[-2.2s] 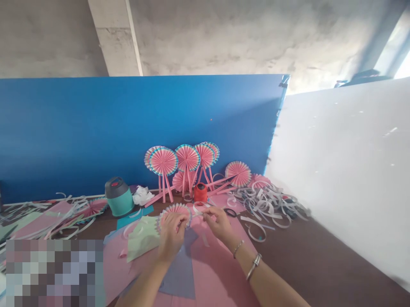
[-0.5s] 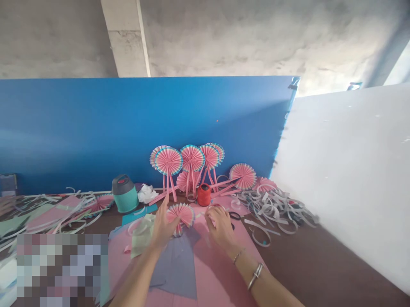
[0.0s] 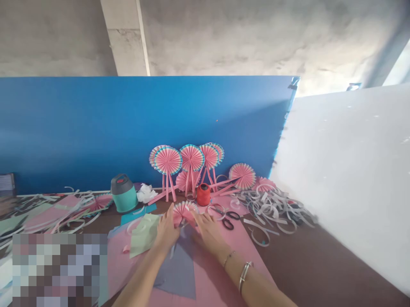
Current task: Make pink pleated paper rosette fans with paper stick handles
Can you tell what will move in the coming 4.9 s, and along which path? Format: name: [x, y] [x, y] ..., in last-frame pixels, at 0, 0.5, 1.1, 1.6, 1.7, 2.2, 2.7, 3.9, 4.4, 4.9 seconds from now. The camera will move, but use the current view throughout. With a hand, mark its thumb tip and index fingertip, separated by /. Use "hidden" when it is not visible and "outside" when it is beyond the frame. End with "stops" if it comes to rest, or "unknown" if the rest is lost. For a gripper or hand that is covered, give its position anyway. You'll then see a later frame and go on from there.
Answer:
small pink pleated paper piece: [185, 211] [190, 215] [192, 213] [195, 215] [196, 215] [195, 215] [196, 217] [195, 221] stops
short white tape piece: hidden [196, 202] [204, 198] [208, 196] [208, 197] [206, 198] [204, 200] [194, 217] [195, 218] [195, 221]
left hand: [172, 227]/[174, 204] [174, 227]/[181, 207] [175, 219]/[178, 203] [183, 218]/[188, 204] [183, 217]/[188, 205] [189, 219]/[194, 212] [195, 216]/[196, 218] stops
right hand: [194, 231]/[190, 210] [208, 220]/[199, 203] [206, 220]/[203, 203] [207, 214]/[206, 202] [207, 214]/[205, 203] [202, 216]/[203, 202] [202, 216]/[203, 209] [198, 222]/[203, 232] [201, 224]/[205, 232] [200, 225]/[203, 233]

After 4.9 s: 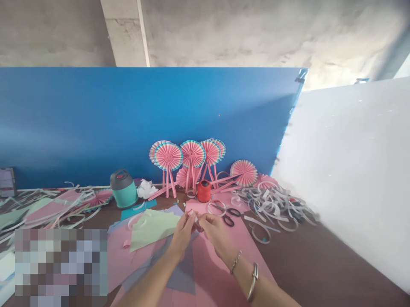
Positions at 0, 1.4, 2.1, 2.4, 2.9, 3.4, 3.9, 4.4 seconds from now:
left hand: [195, 213]/[199, 216] [190, 212]/[194, 214] [191, 213]/[195, 215] [191, 213]/[195, 215] [191, 213]/[194, 212] [193, 214]/[198, 219] [191, 211]/[195, 214] [188, 208]/[192, 209]
right hand: [200, 222]/[203, 229] [196, 226]/[198, 234] [196, 229]/[196, 230] [196, 229]/[196, 229] [198, 230]/[196, 209] [200, 231]/[199, 212] [197, 226]/[198, 224] unknown

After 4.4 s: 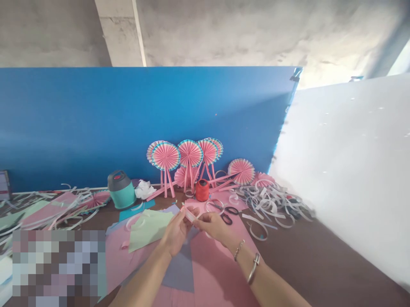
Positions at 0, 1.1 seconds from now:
left hand: [186, 208]/[190, 209] [192, 217]/[200, 226]

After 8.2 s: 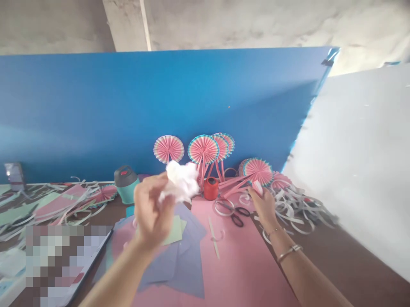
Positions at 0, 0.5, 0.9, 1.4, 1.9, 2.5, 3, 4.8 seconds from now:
small pink pleated paper piece: [258, 188] [221, 208] [211, 220] [207, 220] [204, 215] [208, 221] [210, 220] [194, 211]
crumpled white tissue: [181, 181] [159, 185] stops
pink paper sheet: [234, 252] [234, 252] [234, 252] [234, 252] [234, 252] [234, 252] [234, 252] [241, 274]
long white tape backing strip: [214, 238] [214, 238] [214, 238] [214, 238] [230, 206] hidden hidden hidden
left hand: [166, 187]/[165, 177] [203, 215]/[203, 206] [202, 213]/[203, 218] [202, 214]/[199, 214] [196, 212]/[195, 213] [198, 215]/[196, 214] [202, 219]/[198, 217] outside/[223, 286]
right hand: [250, 188]/[252, 193] [226, 210]/[224, 210] [220, 220]/[217, 214] [245, 206]/[245, 197] [238, 211]/[234, 209] [217, 235]/[215, 220] [219, 227]/[216, 220] outside/[247, 306]

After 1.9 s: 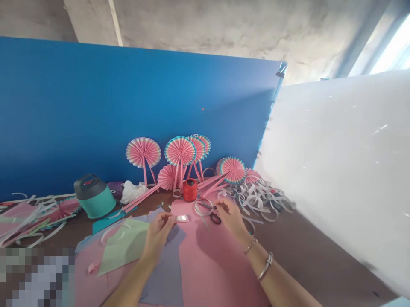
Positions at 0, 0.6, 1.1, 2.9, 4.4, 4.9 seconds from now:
small pink pleated paper piece: [180, 218] [184, 224] [185, 223] [164, 216] stops
pink paper sheet: [208, 256] [208, 256] [208, 256] [212, 271] [198, 201] [201, 208]
left hand: [174, 216]/[173, 217] [177, 219]/[175, 218] [180, 223]/[177, 220] outside/[203, 287] [187, 247]/[191, 235] [183, 247]/[185, 252]
right hand: [215, 208]/[212, 207] [195, 236]/[193, 221] [198, 228]/[195, 221] [234, 306]/[225, 301] [204, 236]/[201, 238] [218, 247]/[210, 242]

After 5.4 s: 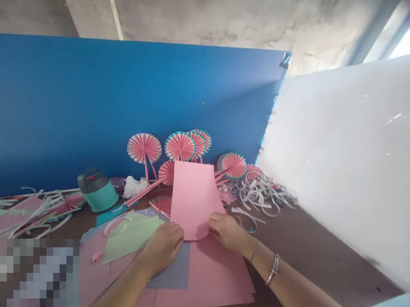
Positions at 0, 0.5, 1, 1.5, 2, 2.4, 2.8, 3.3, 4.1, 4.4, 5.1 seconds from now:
left hand: [181, 236]/[181, 244] [178, 236]/[177, 244] [177, 237]/[176, 243] [176, 237]/[174, 243] [174, 239]/[190, 228] [172, 244]/[196, 237] [169, 241]/[192, 239] [180, 247]/[185, 252] [178, 242]/[185, 246] [178, 237]/[187, 241] [178, 239]/[185, 244]
right hand: [213, 230]/[212, 234] [216, 232]/[216, 237] [218, 233]/[221, 237] [215, 231]/[226, 234] [215, 230]/[221, 232] [219, 231]/[226, 232] [222, 230]/[228, 229] [221, 237]/[217, 236] [220, 232]/[216, 233] [221, 230]/[215, 234] [220, 229]/[220, 233]

